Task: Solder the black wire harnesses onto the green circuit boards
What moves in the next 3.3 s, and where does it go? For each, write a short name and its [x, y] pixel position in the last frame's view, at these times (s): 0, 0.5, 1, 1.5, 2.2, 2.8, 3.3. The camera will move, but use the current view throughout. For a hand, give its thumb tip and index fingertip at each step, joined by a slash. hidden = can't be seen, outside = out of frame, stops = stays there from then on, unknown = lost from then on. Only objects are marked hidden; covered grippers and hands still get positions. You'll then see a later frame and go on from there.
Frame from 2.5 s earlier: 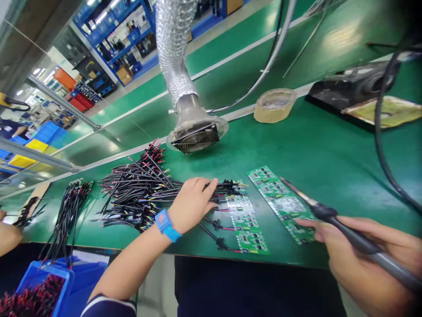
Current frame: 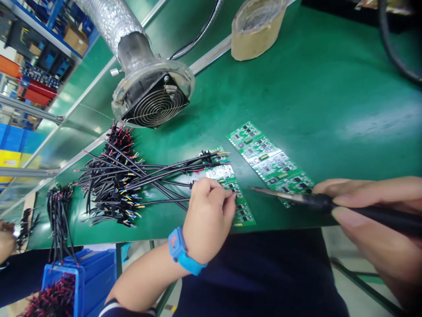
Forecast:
soldering iron: [356, 212] [344, 212] [335, 212] [346, 205] [334, 200] [336, 203] [367, 200]
black wire harness: [173, 202] [174, 202] [174, 202] [174, 204] [175, 213] [173, 218] [174, 218]
left hand: [231, 195]/[234, 197] [231, 191]/[234, 194] [231, 191]/[233, 198] [231, 190]/[234, 197] [231, 189]/[228, 196] stops
right hand: [324, 208]/[338, 205] [311, 207]/[317, 207] [303, 207]/[307, 203] [311, 200]/[321, 195] [297, 196]/[300, 192] [301, 195]/[301, 193] [324, 191]/[331, 189]

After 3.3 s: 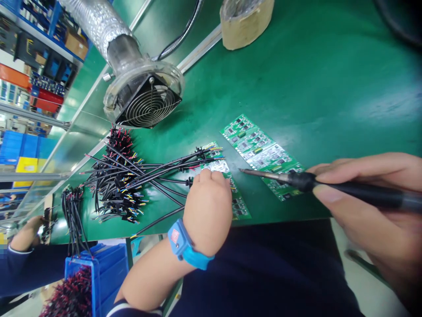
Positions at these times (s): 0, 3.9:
soldering iron: [353, 191] [355, 216]
black wire harness: [171, 197] [184, 216]
black wire harness: [171, 214] [181, 208]
left hand: [224, 182]/[222, 188] [235, 208]/[238, 217]
right hand: [310, 184]/[320, 181] [321, 215]/[324, 209]

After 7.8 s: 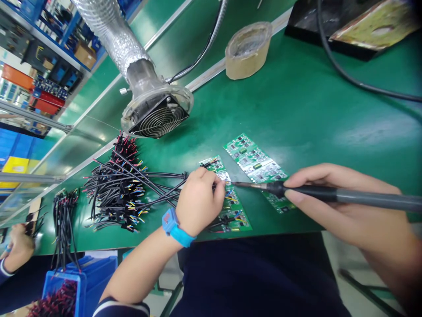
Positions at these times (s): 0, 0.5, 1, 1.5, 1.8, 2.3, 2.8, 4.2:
soldering iron: [316, 193] [309, 192] [306, 192] [310, 189] [302, 189] [301, 190] [325, 171] [297, 175]
black wire harness: [171, 193] [171, 193] [171, 193] [172, 193] [172, 193] [172, 193] [171, 192] [195, 194]
left hand: [223, 182]/[222, 188] [222, 182]/[222, 186] [221, 180]/[221, 186] [221, 181]/[221, 186] [221, 179]/[220, 184] [219, 177]/[218, 184] [219, 177]/[218, 183] [216, 176]/[220, 182]
right hand: [287, 187]/[288, 187] [281, 186]/[282, 186] [278, 187]/[280, 186] [280, 183]/[283, 180] [275, 183]/[276, 181] [276, 184]/[277, 181] [290, 168]/[293, 165] [272, 174]/[272, 171]

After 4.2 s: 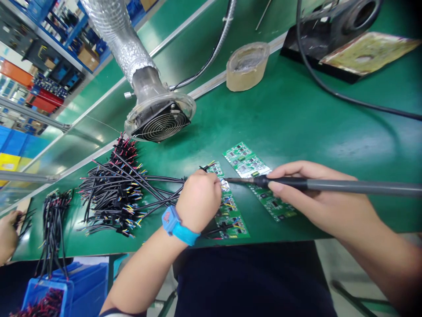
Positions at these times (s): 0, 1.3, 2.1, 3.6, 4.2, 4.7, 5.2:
soldering iron: [295, 183] [309, 157] [287, 171] [275, 171] [273, 171] [304, 173] [287, 181]
black wire harness: [168, 180] [157, 178] [161, 176] stops
left hand: [215, 181]/[219, 188] [207, 165]/[207, 168] [214, 165]/[210, 170] [214, 165]/[211, 171] [212, 164]/[211, 170] [213, 164]/[211, 169] [216, 170]/[221, 171]
right hand: [271, 182]/[270, 179] [277, 153]/[281, 147] [264, 169]/[264, 166] [255, 167]/[255, 164] [255, 168]/[253, 165] [275, 169]/[279, 164] [266, 178]/[266, 174]

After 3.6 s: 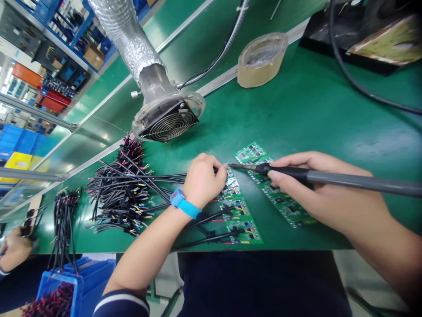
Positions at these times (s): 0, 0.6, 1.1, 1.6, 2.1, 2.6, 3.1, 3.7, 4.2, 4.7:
soldering iron: [295, 174] [293, 175] [331, 178] [310, 187] [323, 194] [317, 194] [335, 191] [316, 193] [347, 190] outside
left hand: [224, 166]/[221, 173] [222, 165]/[220, 172] [223, 165]/[221, 171] [226, 172]/[232, 173] [226, 176]/[232, 177] [225, 178]/[232, 177] [225, 178]/[230, 177] stops
right hand: [272, 170]/[271, 166] [272, 172]/[269, 167] [296, 173]/[300, 167] [284, 183]/[284, 178] [292, 187]/[293, 184] [286, 189]/[287, 186] [298, 184]/[300, 181] [284, 188]/[289, 183] [308, 179]/[314, 177] [376, 171]/[367, 170]

